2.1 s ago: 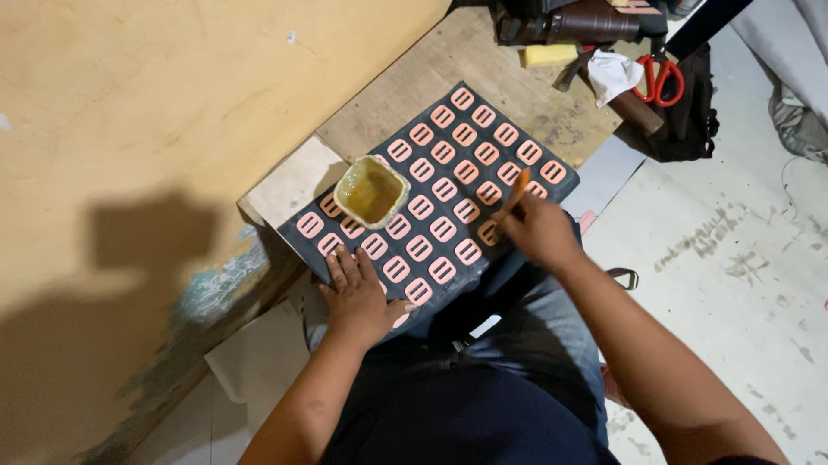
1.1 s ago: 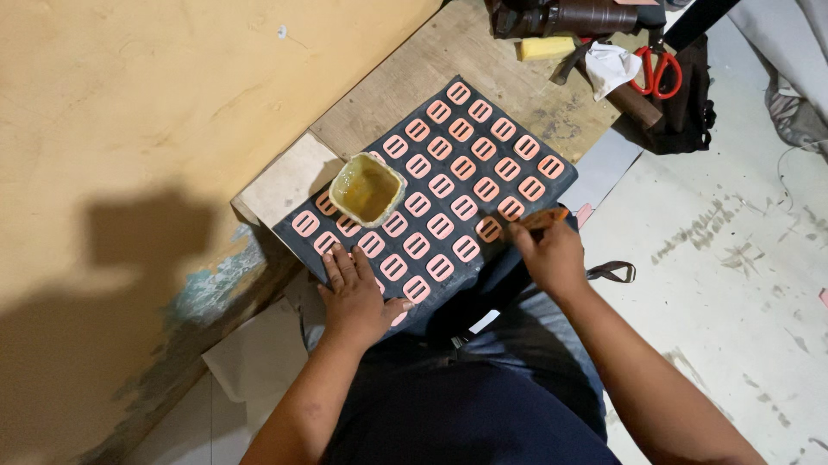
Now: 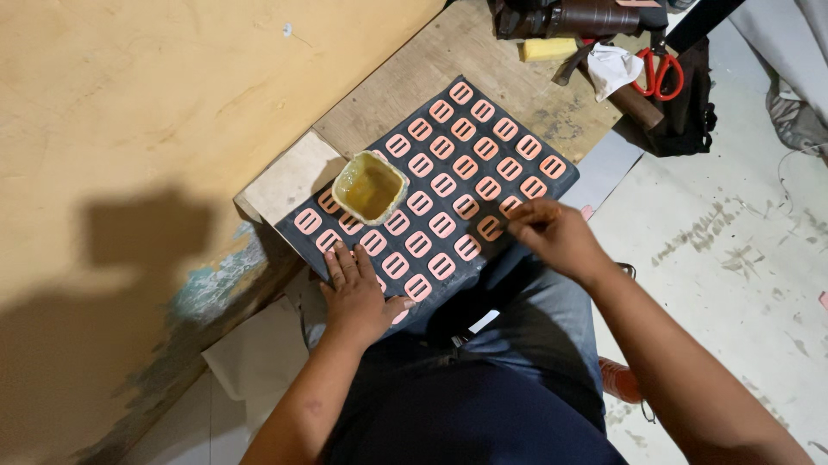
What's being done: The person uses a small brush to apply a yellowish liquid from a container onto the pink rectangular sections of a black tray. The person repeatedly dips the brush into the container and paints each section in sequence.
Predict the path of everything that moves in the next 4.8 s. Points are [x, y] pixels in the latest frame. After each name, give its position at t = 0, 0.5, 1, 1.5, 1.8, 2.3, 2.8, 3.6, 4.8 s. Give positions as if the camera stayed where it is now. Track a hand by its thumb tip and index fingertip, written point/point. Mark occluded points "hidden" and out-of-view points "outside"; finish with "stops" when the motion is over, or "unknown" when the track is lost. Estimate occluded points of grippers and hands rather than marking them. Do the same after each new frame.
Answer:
small orange-handled brush: [528, 220] [527, 228] [518, 200] [511, 189] [492, 186] [389, 172] [438, 159] [464, 169] [477, 177]
right hand: [513, 230]/[511, 223] [512, 235]/[508, 223] [503, 214]/[499, 207] [496, 202]/[489, 194] [474, 197]/[481, 192] [381, 179]/[383, 168] [431, 168]/[437, 166] [453, 182]/[467, 178] [467, 195]/[477, 186]

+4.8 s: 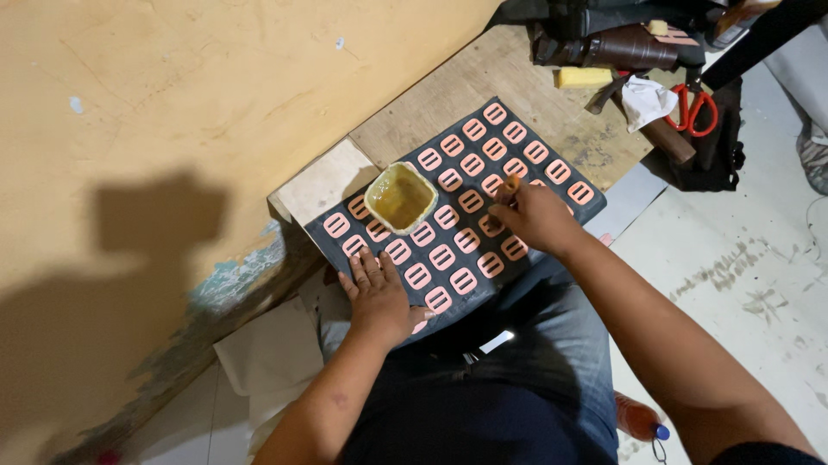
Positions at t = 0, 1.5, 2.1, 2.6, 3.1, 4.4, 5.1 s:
small orange-handled brush: [503, 196] [502, 220] [494, 219] [498, 209] [491, 164] [485, 178] [492, 143]
right hand: [492, 213]/[502, 205] [487, 226]/[492, 226] [489, 231]/[488, 223] [492, 222]/[491, 214] [483, 172]/[478, 169] [471, 195]/[477, 189] [475, 163]/[487, 168]

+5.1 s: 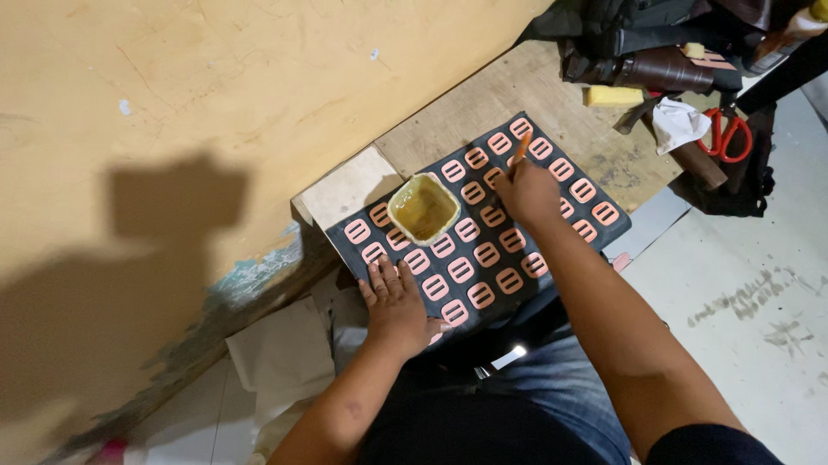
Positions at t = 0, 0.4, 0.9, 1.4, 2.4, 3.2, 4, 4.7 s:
small orange-handled brush: [516, 158] [513, 167] [497, 208] [532, 177] [517, 180] [506, 208] [580, 194] [522, 189]
left hand: [450, 323]/[397, 263] [447, 323]/[397, 262] [449, 323]/[397, 262] [449, 323]/[396, 262] [448, 323]/[397, 262] [449, 324]/[396, 264] [444, 331]/[394, 265] [414, 272]/[386, 253]
right hand: [497, 176]/[509, 182] [497, 181]/[506, 186] [489, 227]/[491, 218] [513, 190]/[513, 190] [498, 194]/[512, 198] [485, 209]/[502, 211] [560, 192]/[554, 189] [511, 189]/[519, 191]

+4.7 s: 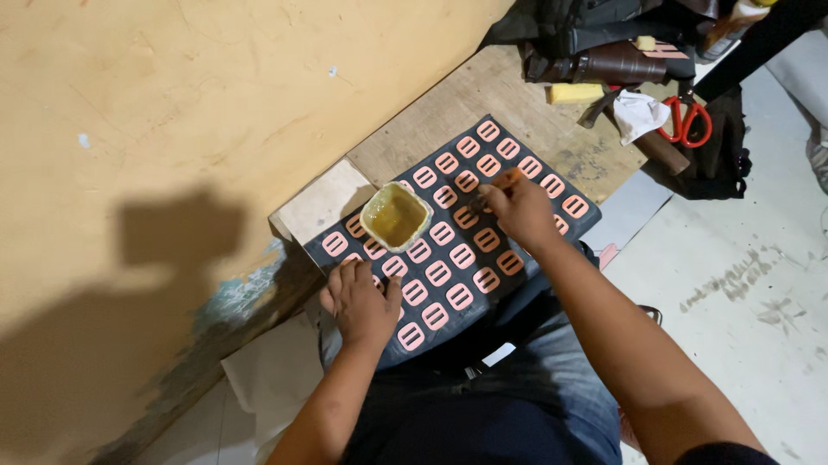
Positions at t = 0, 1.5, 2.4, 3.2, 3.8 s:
small orange-handled brush: [495, 189] [497, 188] [447, 209] [475, 169] [460, 149]
small square plastic container of yellowish liquid: [395, 216] [395, 216] [415, 225] [376, 211] [377, 214]
left hand: [397, 279]/[368, 263] [403, 269]/[353, 238] [422, 260]/[376, 212] [396, 260]/[332, 216] [393, 258]/[335, 224]
right hand: [484, 190]/[493, 191] [482, 182]/[490, 194] [437, 218]/[435, 209] [459, 179]/[463, 179] [445, 164]/[459, 165]

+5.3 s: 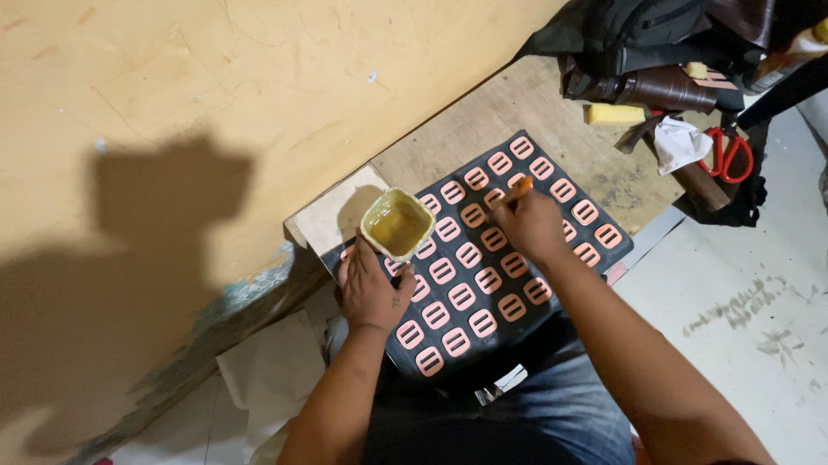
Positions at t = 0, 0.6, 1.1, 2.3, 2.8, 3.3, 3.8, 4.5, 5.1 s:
small orange-handled brush: [512, 195] [509, 192] [477, 197] [436, 184] [469, 177] [485, 158] [450, 145] [474, 157] [472, 164]
right hand: [493, 204]/[499, 207] [492, 203]/[498, 200] [470, 212]/[470, 205] [424, 192]/[423, 190] [462, 186]/[468, 186] [467, 166]/[474, 167] [435, 166]/[451, 161] [456, 171]/[469, 165] [461, 185]/[469, 180]

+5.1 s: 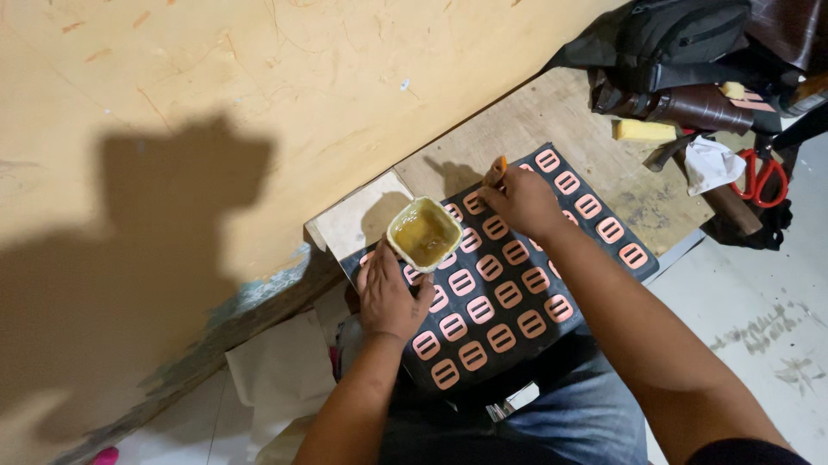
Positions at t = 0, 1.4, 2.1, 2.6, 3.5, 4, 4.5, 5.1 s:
small orange-handled brush: [494, 174] [505, 179] [499, 185] [485, 191] [501, 179] [519, 179] [513, 173] [606, 227]
right hand: [482, 195]/[490, 191] [481, 190]/[502, 195] [488, 200]/[487, 187] [482, 202]/[481, 193] [483, 193]/[485, 184] [498, 178]/[495, 180] [490, 182]/[501, 189] [583, 224]/[580, 224]

